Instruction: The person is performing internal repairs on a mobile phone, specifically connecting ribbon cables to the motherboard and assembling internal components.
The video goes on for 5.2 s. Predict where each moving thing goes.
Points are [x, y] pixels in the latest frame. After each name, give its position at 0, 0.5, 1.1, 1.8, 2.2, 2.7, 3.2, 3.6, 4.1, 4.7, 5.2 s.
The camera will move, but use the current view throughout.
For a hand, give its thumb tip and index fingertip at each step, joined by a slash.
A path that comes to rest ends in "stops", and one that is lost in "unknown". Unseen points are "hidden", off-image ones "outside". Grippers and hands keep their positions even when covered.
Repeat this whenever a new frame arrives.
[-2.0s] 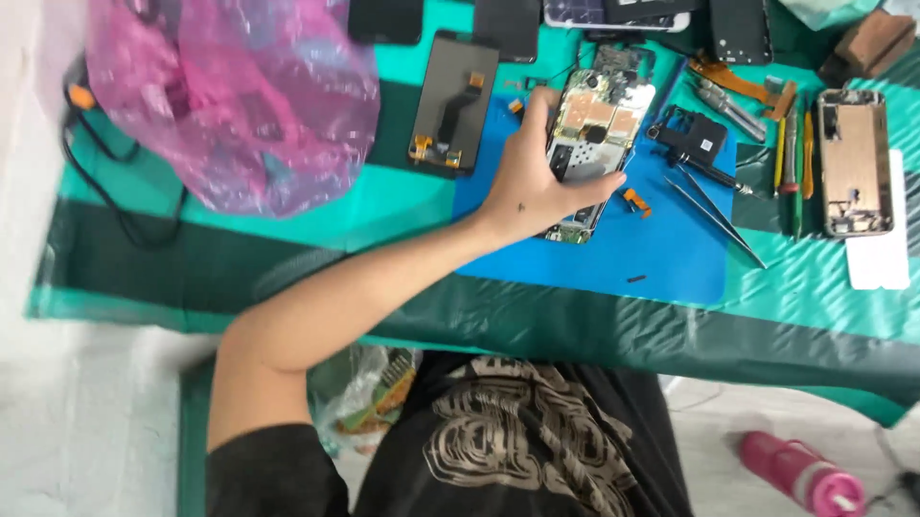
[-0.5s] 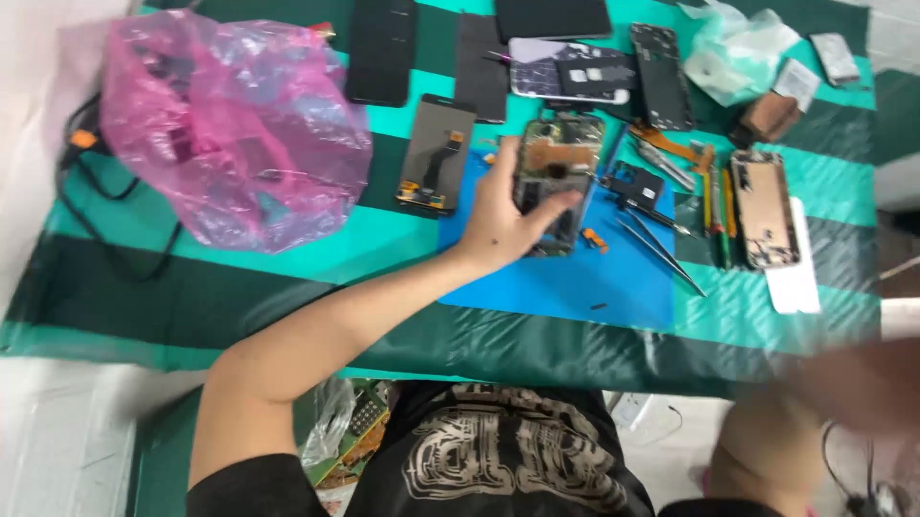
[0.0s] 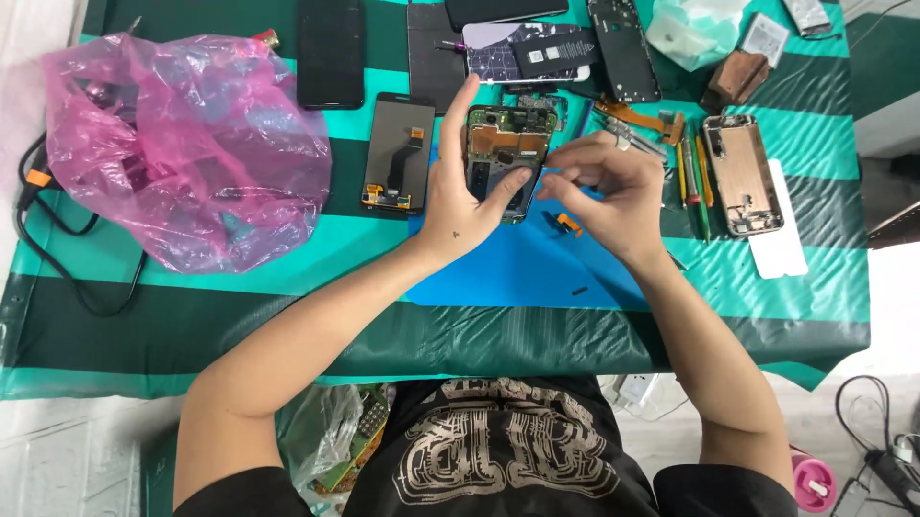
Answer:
opened phone chassis with exposed motherboard: [505, 161] [512, 165] [512, 169] [509, 168] [507, 171] [507, 176] [507, 175] [506, 176] [504, 176] [503, 184] [508, 188]
left hand: [522, 170]/[474, 89] [528, 178]/[494, 113] [526, 180]/[493, 118] [521, 176]/[484, 114] [526, 178]/[482, 116] [521, 180]/[483, 122] [522, 181]/[483, 122] [524, 183]/[483, 123] [526, 182]/[483, 126] [525, 185]/[484, 129] [525, 191]/[486, 130]
right hand: [545, 177]/[548, 169] [539, 179]/[548, 177] [533, 179]/[549, 177] [543, 179]/[552, 177] [539, 185]/[574, 181] [539, 186]/[576, 179] [540, 184]/[577, 179] [540, 185]/[576, 178] [536, 187]/[576, 179] [535, 202]/[556, 176] [540, 199]/[557, 177]

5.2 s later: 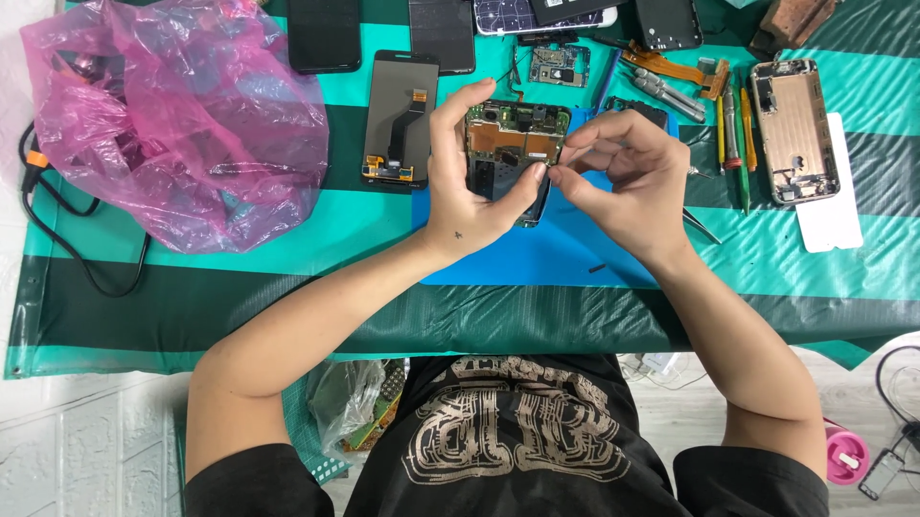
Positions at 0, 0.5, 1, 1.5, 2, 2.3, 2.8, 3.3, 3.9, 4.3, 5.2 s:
left hand: [533, 162]/[487, 93] [532, 168]/[484, 94] [534, 168]/[486, 96] [535, 163]/[487, 88] [531, 165]/[482, 92] [528, 172]/[472, 106] [537, 171]/[478, 123] [526, 167]/[471, 114] [528, 174]/[509, 121] [524, 164]/[492, 111] [531, 172]/[502, 117]
right hand: [551, 171]/[569, 146] [547, 176]/[565, 152] [547, 176]/[566, 154] [556, 173]/[570, 147] [552, 178]/[563, 147] [543, 195]/[554, 161] [551, 178]/[564, 148] [544, 167]/[561, 162] [549, 150]/[558, 151] [545, 161]/[551, 154] [555, 142]/[559, 149]

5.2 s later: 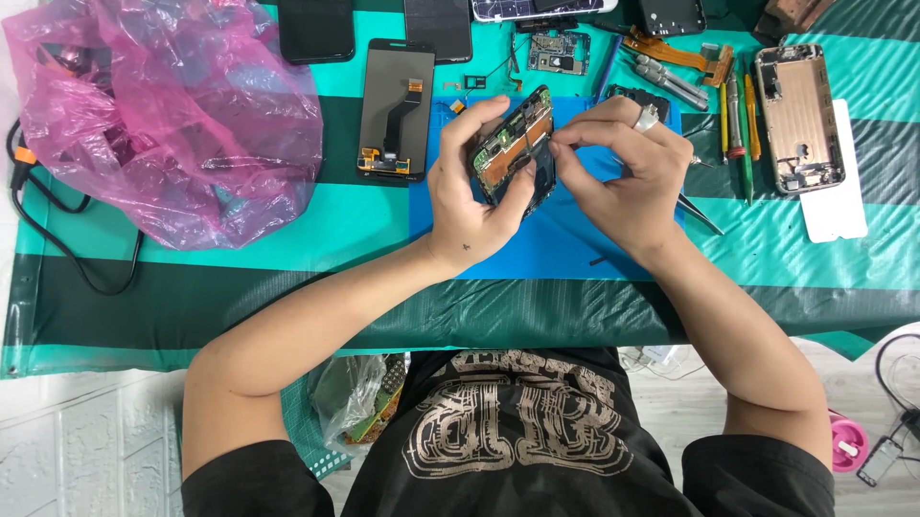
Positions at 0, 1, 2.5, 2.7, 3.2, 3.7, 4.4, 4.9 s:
opened phone chassis with exposed motherboard: [512, 152] [512, 152] [510, 149] [511, 149] [512, 153] [512, 154] [517, 155] [508, 133]
left hand: [529, 164]/[499, 108] [531, 164]/[503, 111] [531, 164]/[504, 111] [525, 160]/[510, 114] [532, 163]/[501, 110] [533, 163]/[502, 109] [537, 171]/[511, 120] [524, 146]/[477, 84]
right hand: [554, 133]/[558, 141] [554, 133]/[556, 143] [545, 146]/[548, 141] [553, 147]/[546, 146] [544, 140]/[551, 142] [547, 138]/[557, 137] [565, 147]/[573, 114] [546, 159]/[575, 132]

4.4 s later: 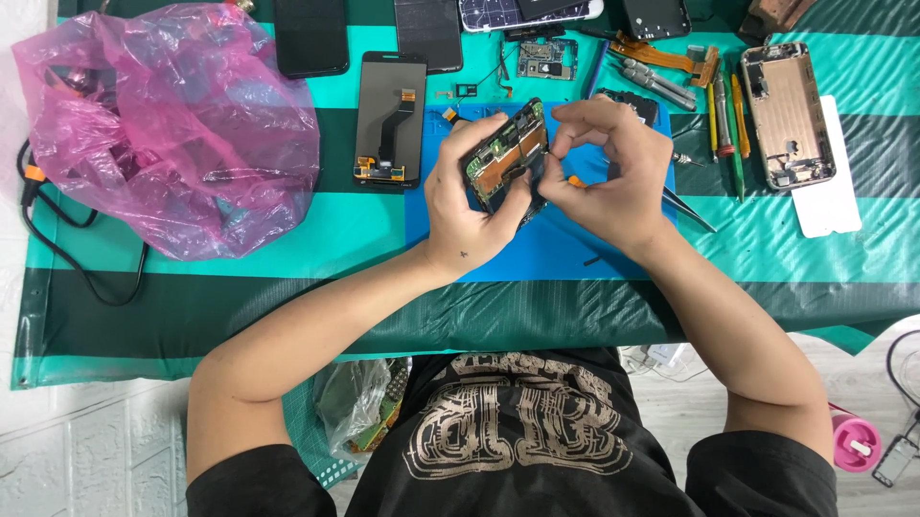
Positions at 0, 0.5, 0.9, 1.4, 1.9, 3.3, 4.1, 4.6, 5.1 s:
opened phone chassis with exposed motherboard: [506, 159] [497, 138] [500, 136] [503, 140] [504, 142] [510, 143] [510, 142] [513, 140] [521, 140]
left hand: [526, 174]/[498, 125] [513, 151]/[465, 91] [514, 146]/[488, 96] [520, 152]/[489, 105] [524, 155]/[492, 111] [526, 161]/[500, 120] [526, 162]/[499, 119] [526, 164]/[503, 123] [527, 158]/[513, 130]
right hand: [553, 150]/[558, 118] [534, 162]/[561, 136] [541, 144]/[547, 136] [541, 144]/[577, 132] [544, 140]/[581, 130] [545, 141]/[584, 119] [547, 137]/[584, 121] [546, 135]/[588, 116] [546, 133]/[590, 113]

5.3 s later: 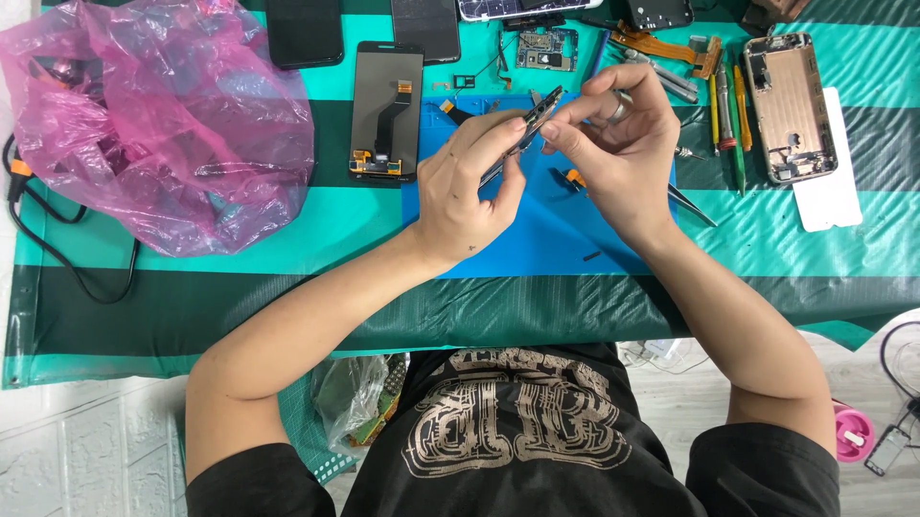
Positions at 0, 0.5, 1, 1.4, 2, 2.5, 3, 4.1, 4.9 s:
opened phone chassis with exposed motherboard: [523, 135] [525, 144] [505, 148] [503, 150] [502, 153] [506, 154] [508, 153] [488, 137] [480, 132]
left hand: [516, 147]/[515, 127] [520, 158]/[513, 137] [527, 152]/[502, 123] [528, 151]/[496, 124] [531, 152]/[497, 129] [535, 155]/[500, 132] [536, 157]/[509, 134] [521, 146]/[474, 105] [499, 134]/[456, 84]
right hand: [546, 126]/[588, 99] [544, 143]/[548, 133] [535, 145]/[546, 133] [536, 146]/[540, 131] [537, 149]/[544, 132] [538, 148]/[547, 135] [535, 149]/[547, 140] [528, 143]/[546, 116] [525, 161]/[536, 157]

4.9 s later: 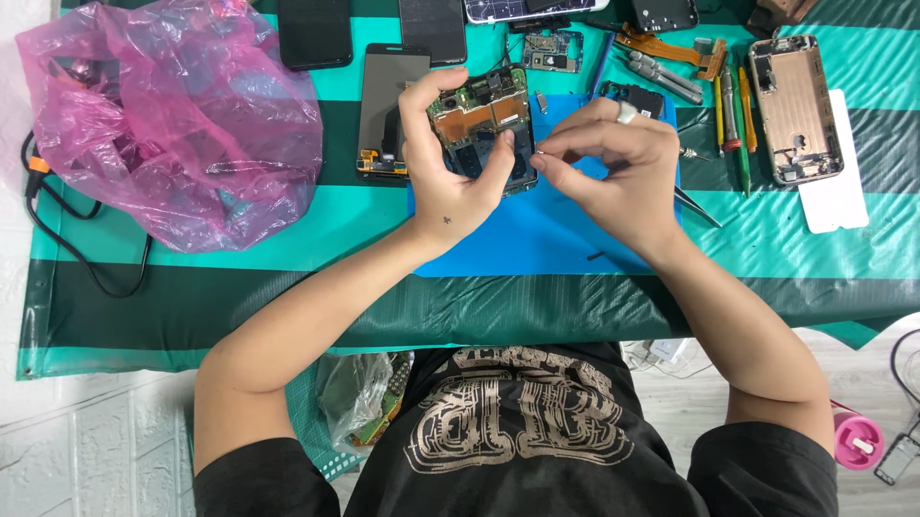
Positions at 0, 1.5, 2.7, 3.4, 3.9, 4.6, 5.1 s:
opened phone chassis with exposed motherboard: [484, 129] [492, 140] [491, 144] [492, 145] [492, 146] [486, 146] [509, 178]
left hand: [503, 132]/[461, 82] [515, 148]/[470, 93] [517, 155]/[472, 106] [520, 155]/[473, 108] [521, 157]/[475, 110] [516, 152]/[466, 109] [531, 192]/[483, 185]
right hand: [529, 159]/[539, 155] [536, 159]/[561, 127] [533, 161]/[570, 128] [535, 157]/[575, 125] [534, 157]/[575, 125] [529, 163]/[571, 136] [530, 181]/[545, 180]

